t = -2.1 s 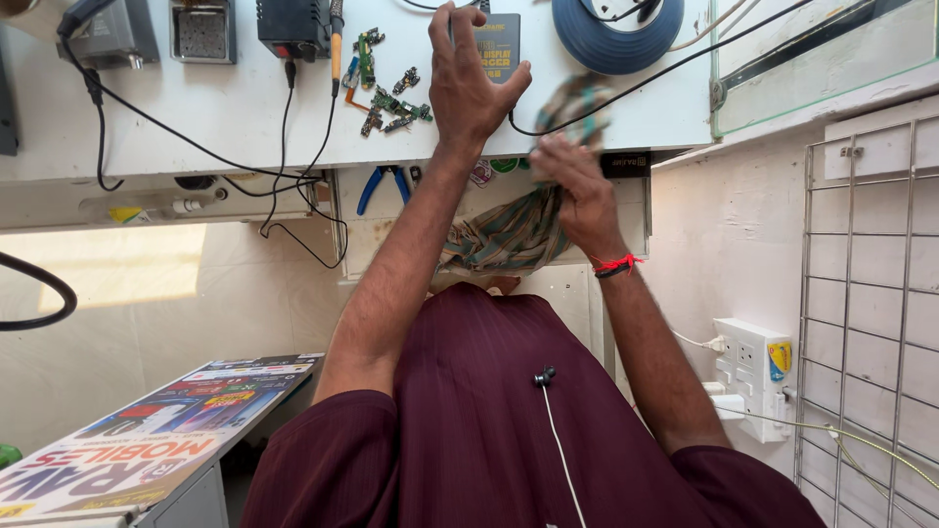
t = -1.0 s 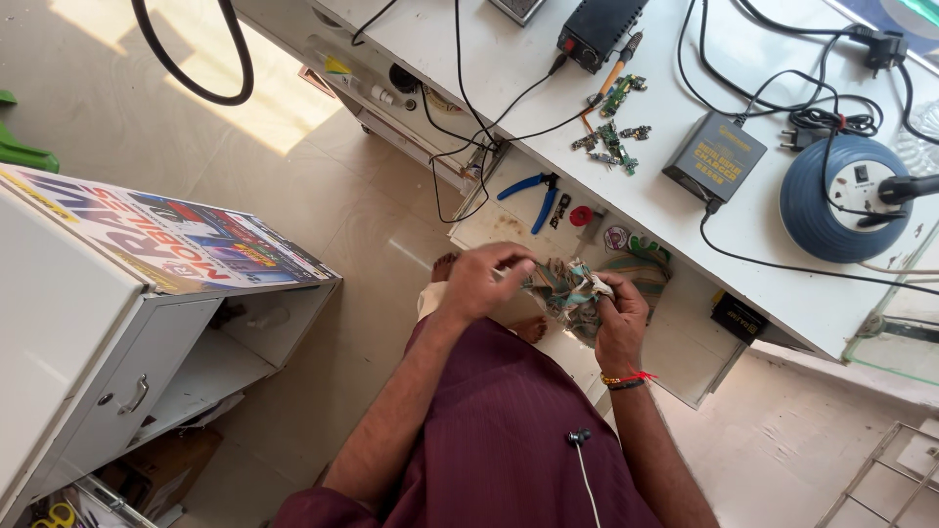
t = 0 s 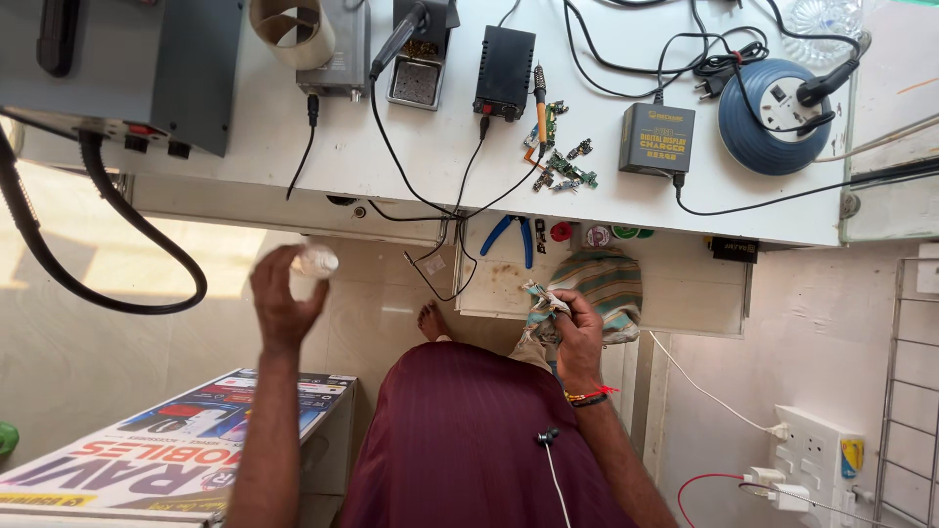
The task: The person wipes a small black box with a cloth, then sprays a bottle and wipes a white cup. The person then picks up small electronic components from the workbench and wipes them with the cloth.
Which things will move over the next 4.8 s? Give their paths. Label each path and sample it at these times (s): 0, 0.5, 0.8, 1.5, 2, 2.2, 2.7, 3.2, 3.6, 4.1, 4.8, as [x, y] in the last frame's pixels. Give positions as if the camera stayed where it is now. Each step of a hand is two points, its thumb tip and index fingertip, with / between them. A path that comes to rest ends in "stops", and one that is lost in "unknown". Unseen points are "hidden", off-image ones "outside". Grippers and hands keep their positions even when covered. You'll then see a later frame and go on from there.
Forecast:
striped teal and beige cloth: [584, 298] [631, 257] [741, 311] [716, 275] [727, 269] [709, 265] [672, 287] [733, 220] [706, 229] [695, 234] [698, 281]
clear spray bottle: [310, 270] [576, 286] [629, 330] [629, 237] [652, 246] [641, 247] [645, 215] [639, 269] [620, 252] [624, 213] [617, 233]
left hand: [324, 273]/[302, 245] [629, 307]/[625, 263] [708, 374]/[701, 358] [732, 276]/[698, 243] [732, 308]/[713, 272] [709, 305]/[696, 277] [687, 265]/[690, 231] [713, 298]/[691, 254] [694, 282]/[672, 242] [709, 275]/[683, 214] [664, 272]/[652, 209]
right hand: [557, 309]/[553, 292] [627, 295]/[660, 241] [762, 322]/[750, 302] [705, 311]/[719, 273] [767, 283]/[781, 225] [735, 302]/[762, 238] [699, 328]/[701, 270] [780, 246]/[770, 191] [742, 286]/[745, 216] [739, 275]/[690, 216] [720, 273]/[687, 215]

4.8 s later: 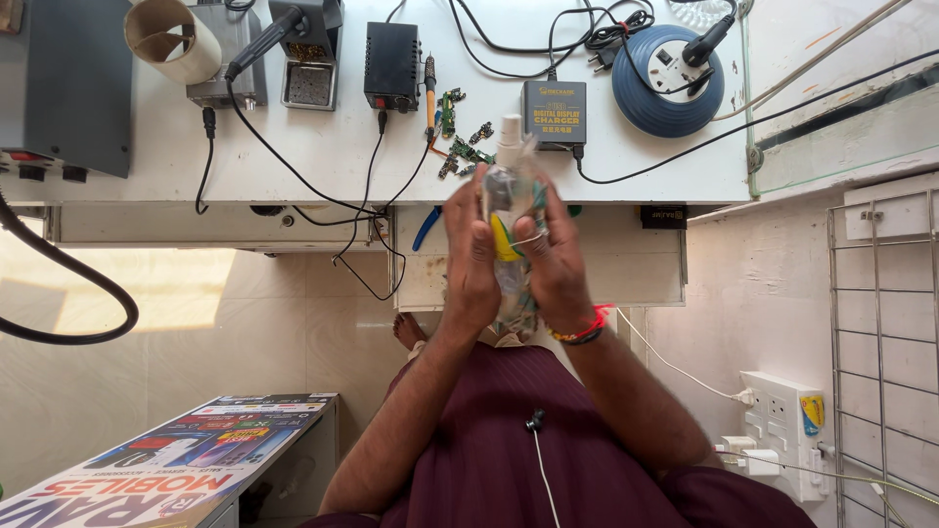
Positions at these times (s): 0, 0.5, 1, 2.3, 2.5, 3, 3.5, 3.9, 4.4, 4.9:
striped teal and beige cloth: [525, 235] [502, 283] [508, 284] [501, 324] [506, 333] [511, 321] [605, 209] [590, 173] [630, 294] [588, 216]
clear spray bottle: [508, 205] [489, 246] [487, 266] [483, 291] [489, 304] [493, 281] [541, 228] [527, 244] [521, 367] [521, 280]
left hand: [475, 227]/[482, 170] [517, 217]/[502, 209] [520, 223]/[496, 232] [515, 272]/[506, 269] [517, 277]/[521, 267] [508, 251]/[522, 247] [548, 263]/[522, 205] [540, 261]/[515, 223] [516, 316]/[563, 356] [542, 299]/[522, 272]
right hand: [531, 222]/[517, 172] [470, 306]/[476, 258] [471, 295]/[485, 255] [501, 332]/[468, 295] [488, 328]/[466, 290] [497, 307]/[488, 277] [593, 207]/[566, 178] [562, 177]/[554, 173] [623, 301]/[605, 322] [573, 210]/[559, 223]

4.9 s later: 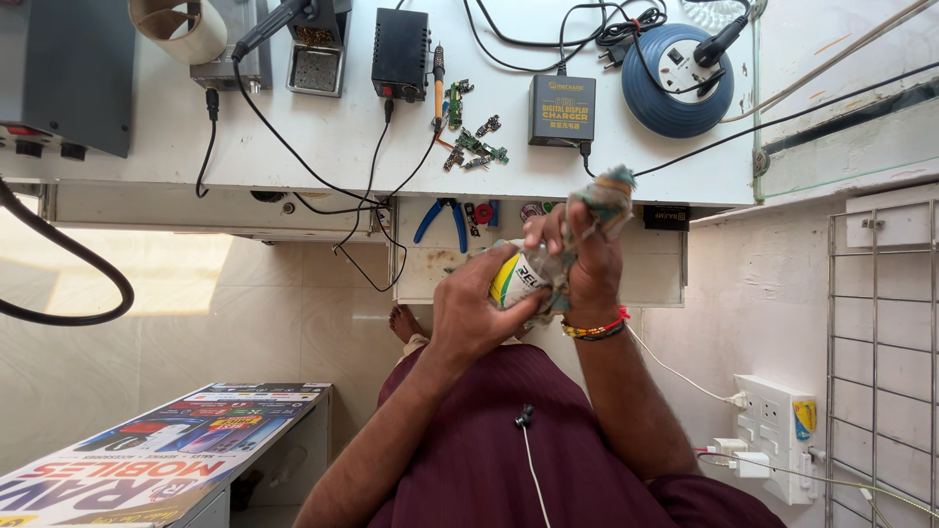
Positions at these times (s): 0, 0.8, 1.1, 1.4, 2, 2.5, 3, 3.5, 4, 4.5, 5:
striped teal and beige cloth: [594, 213] [575, 212] [521, 287] [561, 234] [573, 197] [516, 266] [504, 236] [509, 295] [493, 321] [466, 280] [466, 270]
clear spray bottle: [524, 276] [522, 261] [478, 239] [524, 265] [525, 262] [453, 229] [489, 236] [504, 251] [445, 250] [97, 126] [127, 99]
left hand: [544, 296]/[524, 269] [516, 275]/[507, 232] [473, 251]/[491, 224] [530, 295]/[519, 224] [537, 284]/[529, 230] [438, 237]/[460, 200] [470, 240]/[489, 197] [486, 259]/[492, 207] [406, 249]/[415, 213] [127, 119]/[53, 95] [112, 105]/[13, 75]
right hand: [579, 206]/[564, 219] [570, 196]/[560, 196] [545, 235]/[510, 219] [574, 215]/[525, 199] [586, 208]/[574, 155] [518, 267]/[524, 233] [500, 275]/[512, 192] [533, 250]/[495, 209] [474, 305]/[467, 295] [469, 260]/[469, 260] [467, 252]/[468, 248]

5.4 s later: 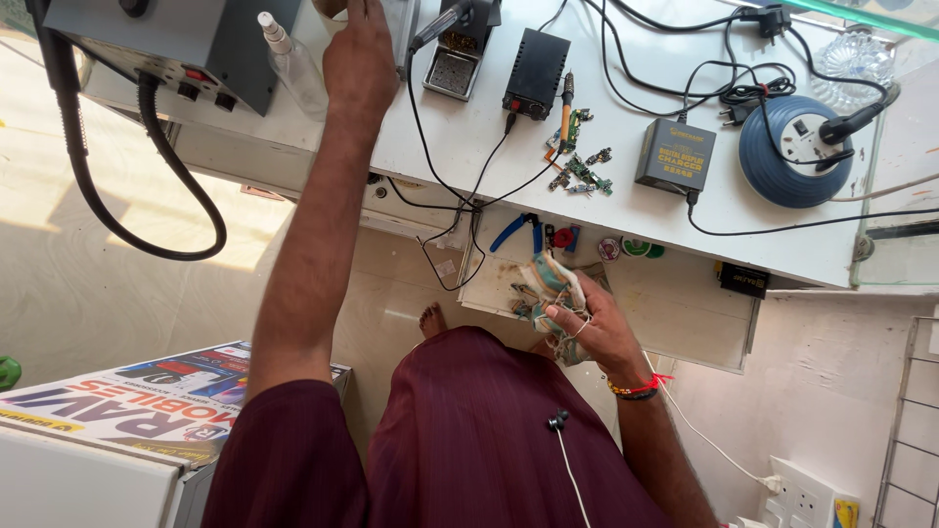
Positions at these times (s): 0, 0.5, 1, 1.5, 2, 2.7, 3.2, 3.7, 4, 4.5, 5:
striped teal and beige cloth: [552, 301] [570, 306] [626, 281] [658, 315] [631, 270] [663, 214] [654, 248] [646, 260] [649, 245] [663, 326] [621, 242]
white cup-like tape roll: [335, 9] [324, 107] [594, 257] [633, 272] [614, 262] [612, 252] [606, 222] [599, 233] [606, 256] [628, 284] [580, 225]
left hand: [371, 55]/[366, 11] [395, 157]/[373, 146] [601, 286]/[602, 255] [636, 319]/[660, 291] [614, 261]/[632, 252] [630, 279]/[637, 250] [582, 235]/[634, 214] [554, 220]/[624, 213] [646, 289]/[641, 290] [679, 313]/[652, 326] [609, 231]/[620, 208]
right hand: [548, 309]/[548, 274] [590, 324]/[578, 296] [652, 263]/[662, 247] [685, 235]/[648, 230] [648, 272]/[645, 251] [673, 298]/[644, 223] [635, 314]/[620, 253] [619, 334]/[605, 251] [690, 287]/[632, 214] [679, 252]/[611, 252] [608, 287]/[630, 246]

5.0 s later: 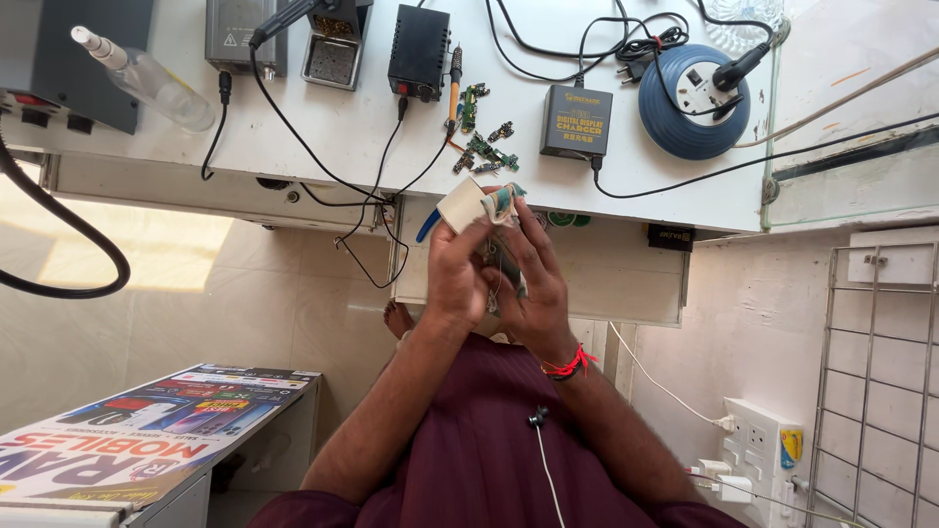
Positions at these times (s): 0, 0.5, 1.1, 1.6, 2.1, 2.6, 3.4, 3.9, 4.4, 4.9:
striped teal and beige cloth: [502, 220] [524, 217] [516, 253] [507, 229] [514, 251] [531, 263] [565, 200] [548, 303] [621, 277] [634, 297]
white cup-like tape roll: [467, 208] [503, 249] [501, 262] [512, 232] [517, 257] [507, 256] [550, 259] [542, 236] [525, 292] [439, 312]
left hand: [485, 211]/[498, 185] [486, 236]/[504, 254] [493, 268]/[520, 264] [536, 290]/[544, 256] [542, 288]/[533, 266] [494, 255]/[500, 255] [507, 248]/[540, 234] [572, 280]/[561, 260] [553, 323]/[548, 300] [432, 330]/[436, 313]
right hand: [500, 268]/[509, 224] [583, 258]/[543, 215] [557, 250]/[514, 232] [522, 288]/[524, 229] [560, 213]/[542, 221] [568, 220]/[534, 208] [615, 236]/[562, 217] [587, 270]/[553, 260] [667, 264]/[660, 254] [760, 294]/[738, 295]

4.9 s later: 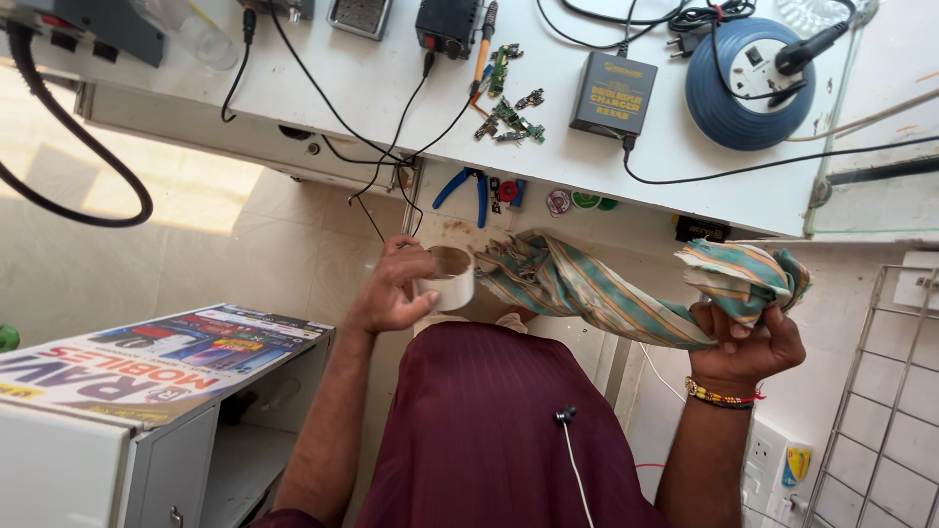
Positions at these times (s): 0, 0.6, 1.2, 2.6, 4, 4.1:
striped teal and beige cloth: [646, 293] [561, 266] [500, 248] [563, 262] [524, 256] [525, 256]
white cup-like tape roll: [443, 279] [231, 136] [246, 123] stops
small circuit board: [486, 128] [486, 128] [486, 128] [498, 137] [520, 219] [519, 222]
left hand: [430, 294]/[437, 277] [219, 157]/[225, 145] [215, 144]/[201, 112] [505, 145]/[497, 144] [517, 232]/[520, 222] [512, 234]/[515, 227]
right hand: [782, 312]/[757, 309] [635, 277]/[623, 247] [527, 249]/[530, 240] [586, 258]/[591, 232] [530, 219]/[531, 206] [511, 224]/[515, 222]

